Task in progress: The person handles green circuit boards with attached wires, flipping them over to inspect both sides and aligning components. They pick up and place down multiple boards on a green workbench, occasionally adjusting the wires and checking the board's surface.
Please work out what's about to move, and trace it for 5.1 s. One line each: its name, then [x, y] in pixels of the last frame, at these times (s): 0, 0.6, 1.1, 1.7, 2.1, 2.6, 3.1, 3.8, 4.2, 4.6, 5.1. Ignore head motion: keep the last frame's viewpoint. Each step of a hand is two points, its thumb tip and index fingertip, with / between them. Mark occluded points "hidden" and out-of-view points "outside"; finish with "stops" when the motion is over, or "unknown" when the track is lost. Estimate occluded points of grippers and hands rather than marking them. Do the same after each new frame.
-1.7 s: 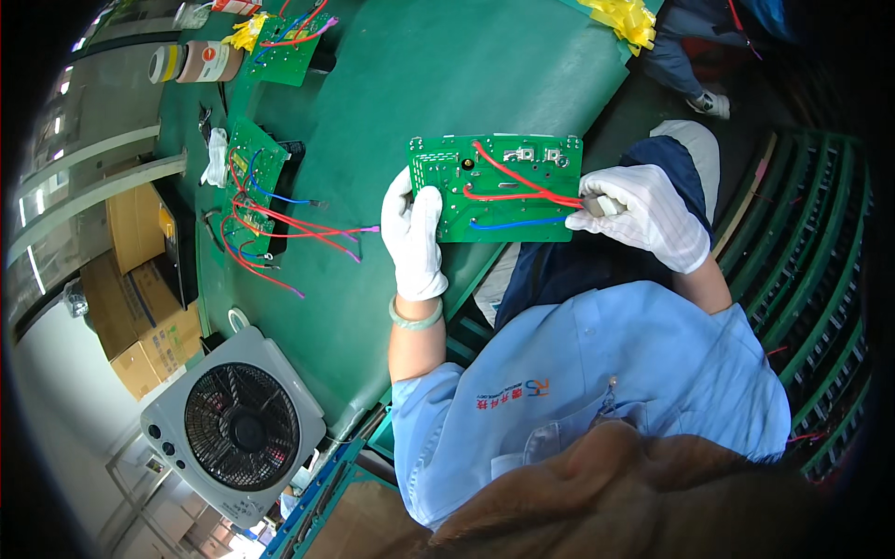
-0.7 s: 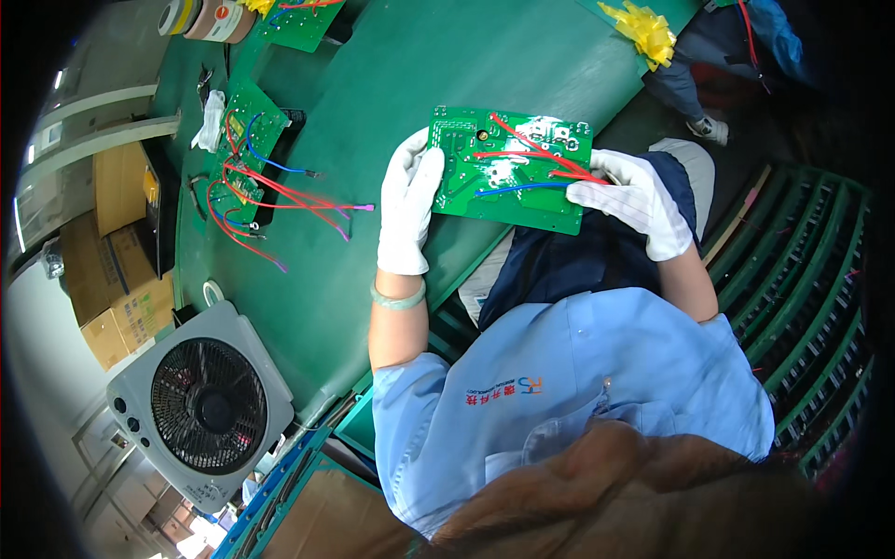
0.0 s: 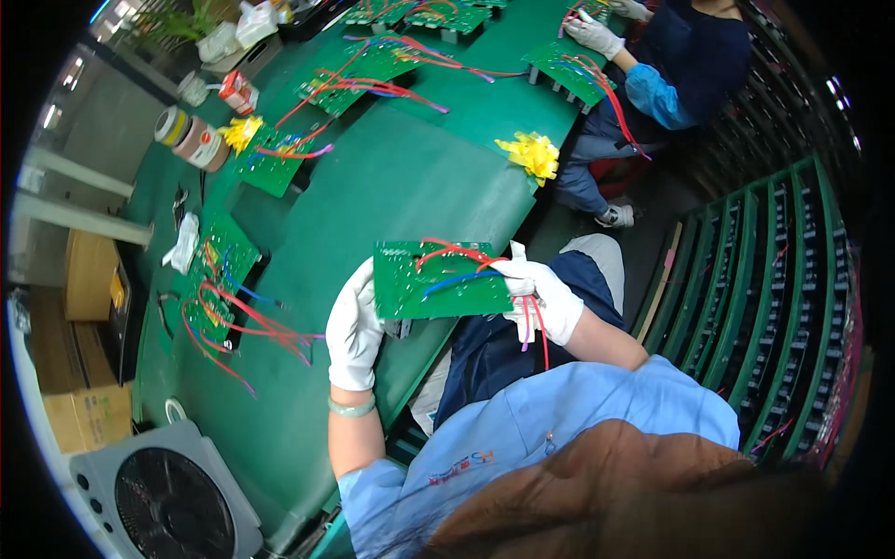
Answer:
green circuit board with wires: [441, 279] [464, 268] [472, 262] [474, 265] [551, 121] [546, 103] [556, 78] stops
green circuit board with wires: [229, 254] [229, 254] [229, 254] [229, 254] [229, 254] [229, 254] [229, 254] [229, 254] [227, 251] [227, 243] [301, 223]
small blade with white handle: [519, 256] hidden hidden hidden hidden hidden hidden hidden hidden [577, 267] [569, 275]
left hand: [369, 290]/[378, 255] [391, 327]/[413, 264] [401, 338]/[418, 267] [383, 329]/[407, 258] [366, 302]/[400, 263] [366, 300]/[398, 262] [359, 291]/[391, 257] [329, 298]/[309, 269] [236, 247]/[201, 216] [235, 252]/[226, 236] [250, 231]/[236, 214]
right hand: [505, 262]/[509, 271] [522, 271]/[507, 280] [531, 269]/[514, 278] [541, 252]/[519, 257] [605, 141]/[599, 152] [585, 117]/[584, 125] [591, 90]/[591, 98] [611, 114]/[615, 110] [557, 230]/[550, 223] [560, 266]/[552, 259] [552, 275]/[542, 268]

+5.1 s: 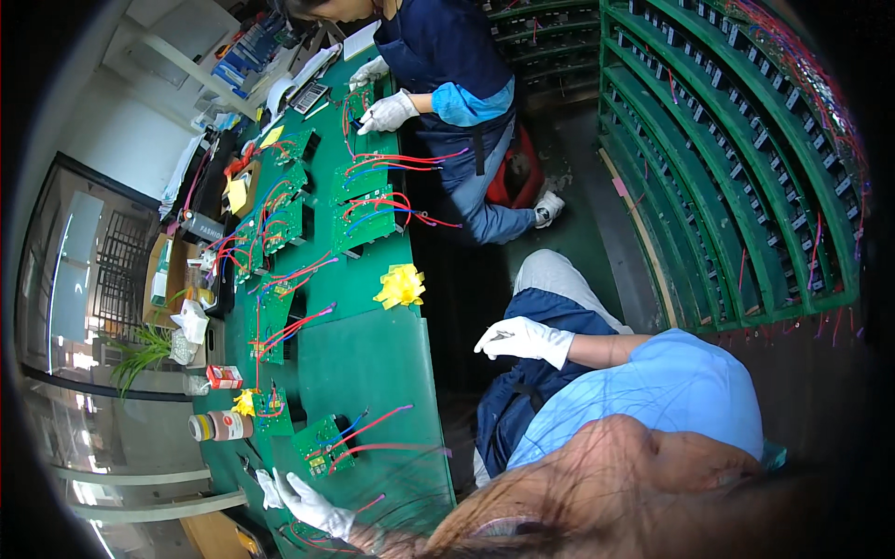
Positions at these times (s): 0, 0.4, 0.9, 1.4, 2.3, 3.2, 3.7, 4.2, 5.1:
green circuit board with wires: [320, 446] [339, 436] [360, 442] [364, 439] [383, 433] [383, 437] [404, 446] [407, 438] [405, 437]
small blade with white handle: [502, 335] [490, 346] [461, 380] [427, 417] [439, 402] [421, 385] [409, 386] [464, 404] hidden
strip of yellow tape: hidden hidden [365, 460] [373, 454] [392, 448] [396, 449] [424, 438] [427, 425] [407, 416]
left hand: [292, 473]/[279, 468] [343, 464]/[330, 460] [352, 469]/[339, 470] [364, 463]/[351, 460] [364, 466]/[346, 458] [372, 463]/[356, 455] [404, 487]/[420, 485] [380, 462]/[362, 447] [384, 463]/[368, 445]
right hand: [488, 350]/[479, 350] [475, 361]/[466, 362] [432, 385]/[415, 389] [431, 423]/[402, 427] [440, 412]/[414, 412] [421, 402]/[397, 386] [409, 407]/[383, 384] [456, 423]/[434, 403] [447, 402]/[421, 382]

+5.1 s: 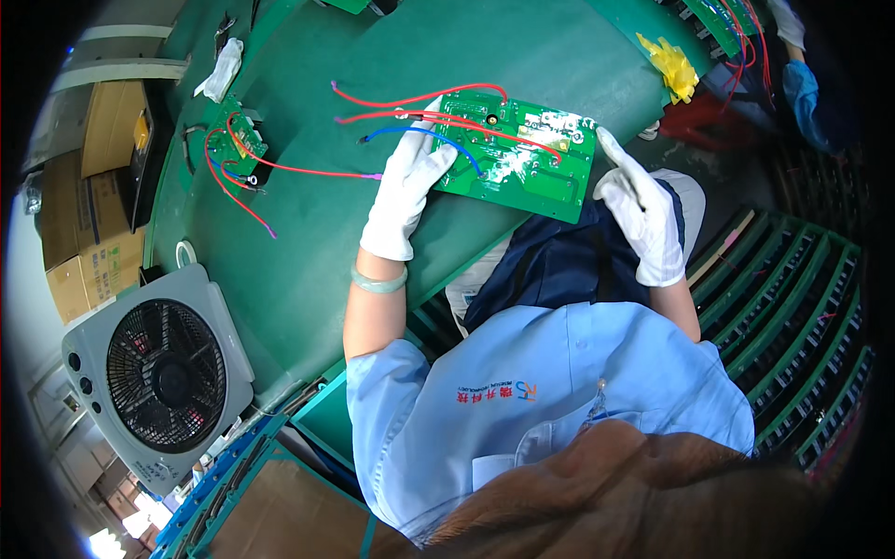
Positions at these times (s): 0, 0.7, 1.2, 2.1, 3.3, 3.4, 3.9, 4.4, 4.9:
green circuit board with wires: [512, 155] [494, 153] stops
small blade with white handle: hidden hidden [601, 157] [559, 190] [557, 183] [555, 188] [572, 179] [576, 163] [573, 160]
strip of yellow tape: [543, 140] [526, 133] stops
left hand: [450, 150]/[440, 108] [473, 159]/[438, 103] stops
right hand: [602, 189]/[605, 141] [577, 202]/[582, 148] [600, 170]/[615, 120] [569, 206]/[585, 188] [566, 199]/[580, 182] [566, 203]/[578, 188] [581, 195]/[595, 178] [593, 186]/[599, 153] [588, 180]/[594, 154]

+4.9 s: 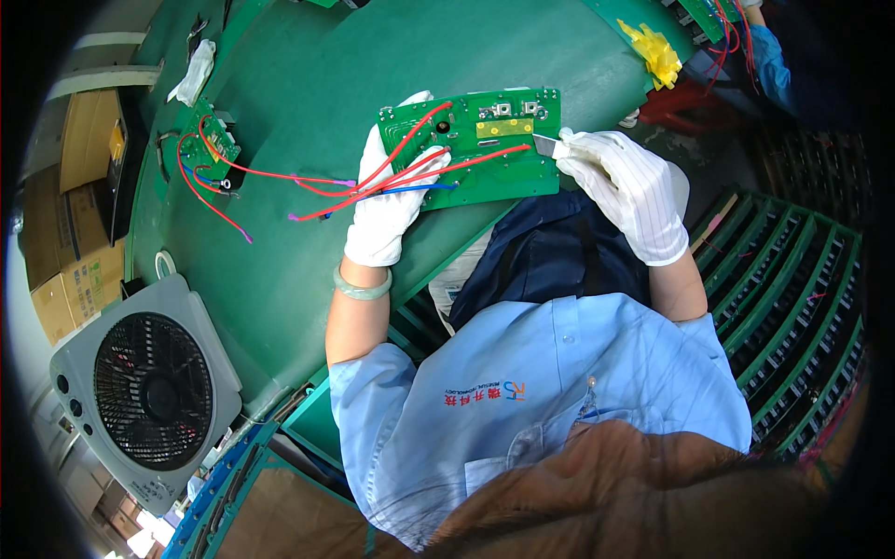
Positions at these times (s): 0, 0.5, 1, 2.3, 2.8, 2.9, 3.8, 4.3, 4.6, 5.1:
green circuit board with wires: [474, 148] [474, 145] [468, 143] [466, 142] [465, 134] [463, 134] [464, 136] [467, 134] stops
small blade with white handle: [557, 148] [546, 133] hidden hidden [593, 151] [588, 165] [598, 222] [524, 95] [525, 98] [576, 113]
strip of yellow tape: [505, 127] [505, 121] [547, 43] hidden hidden hidden hidden hidden hidden hidden
left hand: [447, 152]/[418, 101] [447, 153]/[426, 114] [440, 146]/[416, 102] [428, 135]/[409, 98] [423, 127]/[421, 110] [418, 126]/[416, 111] [418, 151]/[427, 121] [418, 155]/[418, 117] [422, 144]/[408, 114] [422, 137]/[409, 99]
right hand: [573, 168]/[578, 142] [560, 148]/[538, 101] [617, 87]/[582, 36] [522, 155]/[495, 117] [604, 69]/[579, 59] [610, 80]/[584, 71] [593, 157]/[571, 147] [523, 107]/[546, 89] [523, 112]/[544, 102] [556, 144]/[532, 98]

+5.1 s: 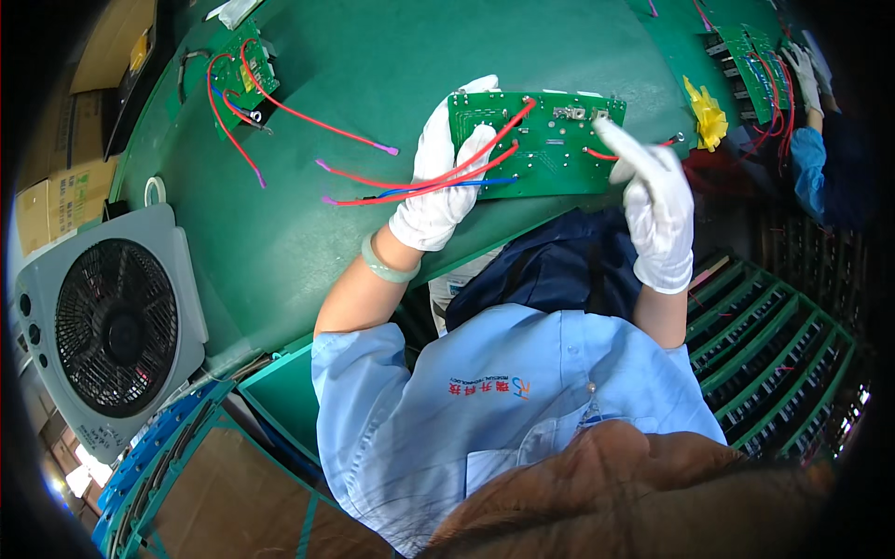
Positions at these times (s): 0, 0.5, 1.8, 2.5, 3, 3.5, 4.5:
green circuit board with wires: [537, 144] [538, 139] [553, 138] stops
small blade with white handle: [640, 152] [693, 196] hidden hidden hidden [576, 182] [567, 148]
left hand: [490, 127]/[484, 85] [492, 122]/[484, 83] [515, 128]/[508, 89] [515, 137]/[506, 87] [506, 133]/[507, 86] [494, 124]/[505, 86] [485, 119]/[506, 86]
right hand: [622, 177]/[610, 127] [652, 151]/[620, 111] [592, 186]/[573, 156] [591, 187]/[579, 156] [585, 184]/[575, 153] [594, 193]/[590, 163] [581, 158]/[582, 138]

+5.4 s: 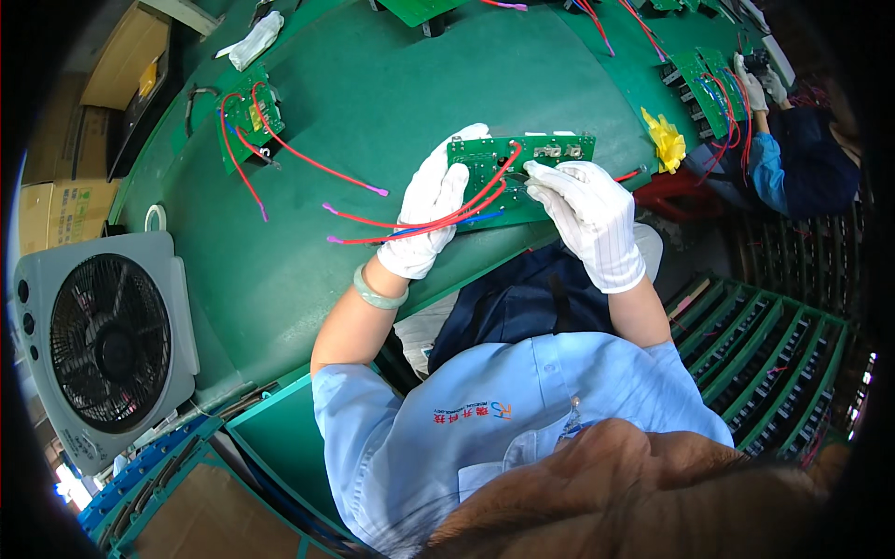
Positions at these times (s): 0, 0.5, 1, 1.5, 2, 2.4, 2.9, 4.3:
small blade with white handle: [524, 179] [525, 181] [531, 179] [568, 162] [594, 176] [611, 186] [629, 198] hidden
left hand: [464, 166]/[478, 133] [467, 167]/[480, 135] [466, 167]/[478, 135] [469, 161]/[476, 130] [491, 184]/[476, 132] stops
right hand: [539, 193]/[538, 170] [542, 192]/[540, 171] [546, 190]/[545, 167] [568, 182]/[577, 161] [545, 181]/[527, 146] [566, 116]/[553, 90] [675, 155]/[659, 143] [524, 159]/[516, 132]

